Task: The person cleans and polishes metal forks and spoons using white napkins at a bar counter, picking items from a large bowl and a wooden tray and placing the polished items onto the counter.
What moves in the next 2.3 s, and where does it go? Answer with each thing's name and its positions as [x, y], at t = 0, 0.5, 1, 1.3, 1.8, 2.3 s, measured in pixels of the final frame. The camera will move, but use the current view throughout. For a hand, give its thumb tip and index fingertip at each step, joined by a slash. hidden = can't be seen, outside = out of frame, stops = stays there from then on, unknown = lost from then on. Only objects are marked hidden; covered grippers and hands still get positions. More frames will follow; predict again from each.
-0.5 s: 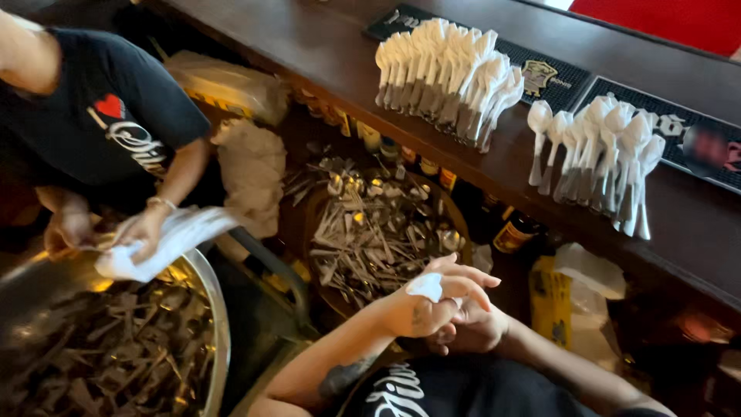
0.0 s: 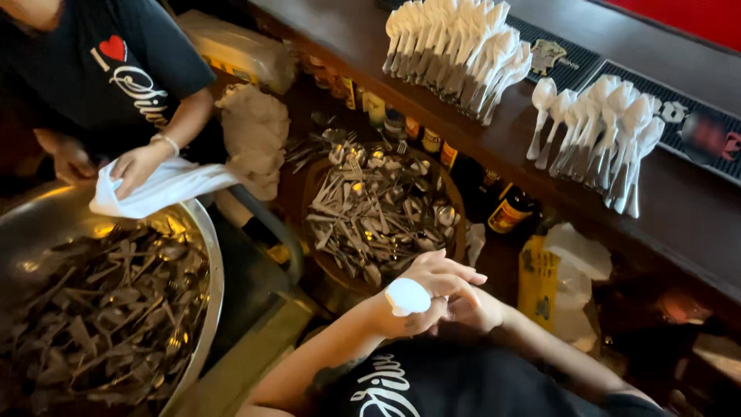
napkin-wrapped spoon: [421, 300] [415, 316] [402, 302] [401, 301] [527, 189] [559, 113]
left hand: [443, 301]/[466, 307] [454, 316]/[472, 317] [435, 285]/[453, 272] [436, 277]/[444, 253] [418, 281]/[430, 260] [411, 297]/[419, 286]
right hand: [449, 313]/[425, 301] [441, 327]/[424, 308] [434, 318]/[428, 304] [442, 301]/[438, 295] [530, 239]/[531, 231] [554, 139]/[577, 130]

